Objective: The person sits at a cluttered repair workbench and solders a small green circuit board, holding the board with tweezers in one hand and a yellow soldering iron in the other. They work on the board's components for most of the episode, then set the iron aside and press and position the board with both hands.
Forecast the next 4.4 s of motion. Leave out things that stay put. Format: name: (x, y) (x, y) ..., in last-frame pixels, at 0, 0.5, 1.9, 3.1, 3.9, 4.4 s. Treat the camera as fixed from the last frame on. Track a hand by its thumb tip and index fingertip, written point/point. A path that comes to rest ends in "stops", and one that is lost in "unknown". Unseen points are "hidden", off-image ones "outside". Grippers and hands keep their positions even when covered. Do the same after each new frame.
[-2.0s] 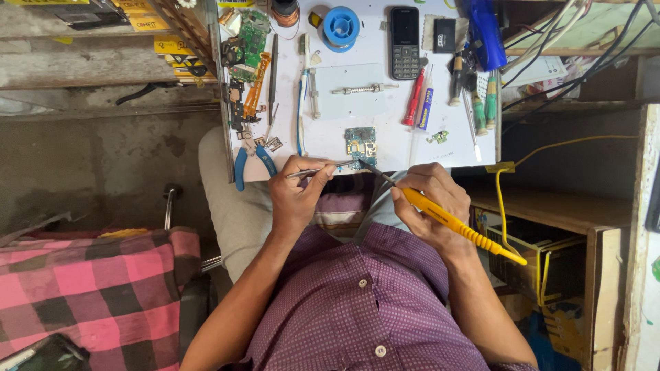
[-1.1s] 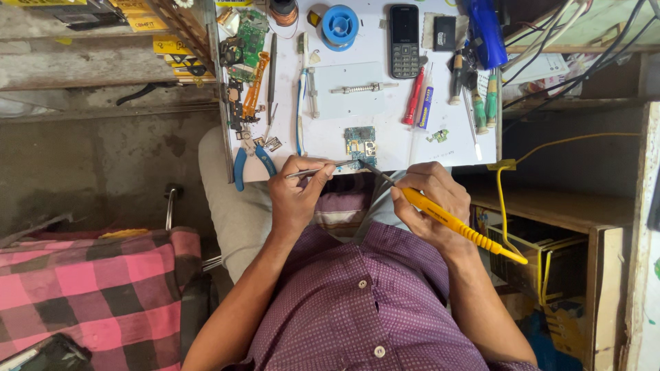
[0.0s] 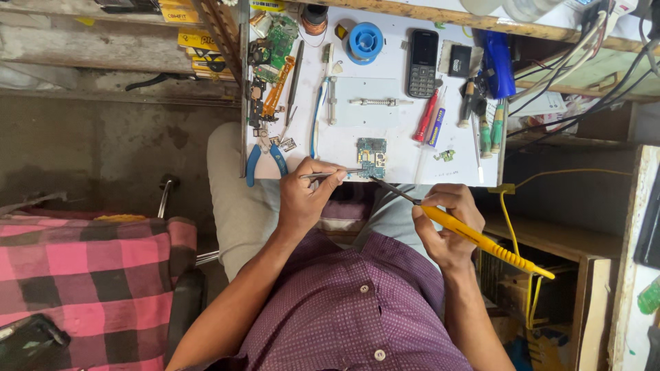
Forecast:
right hand: (415, 206)/(428, 201) (410, 205)/(423, 201) (407, 203)/(420, 199) (405, 205)/(416, 198) stops

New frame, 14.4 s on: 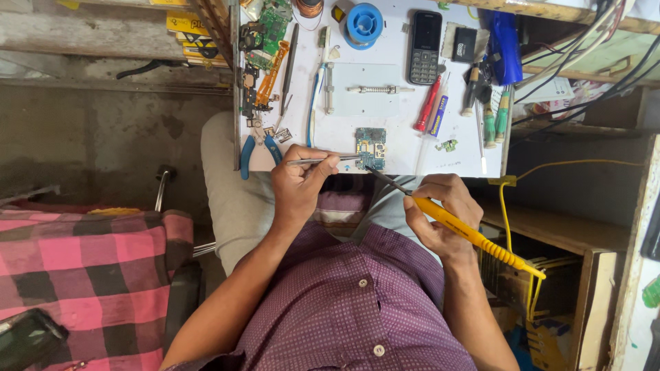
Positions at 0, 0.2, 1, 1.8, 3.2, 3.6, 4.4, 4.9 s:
yellow soldering iron: (454, 224) (452, 221) (446, 216) (446, 215) (447, 216) (446, 216) (449, 210) (451, 206)
right hand: (406, 197)/(419, 190) (407, 194)/(420, 189) (401, 191)/(414, 184) (401, 190)/(414, 183) (401, 190)/(414, 184) (401, 190)/(413, 184) (403, 186)/(414, 180) (407, 183)/(417, 178)

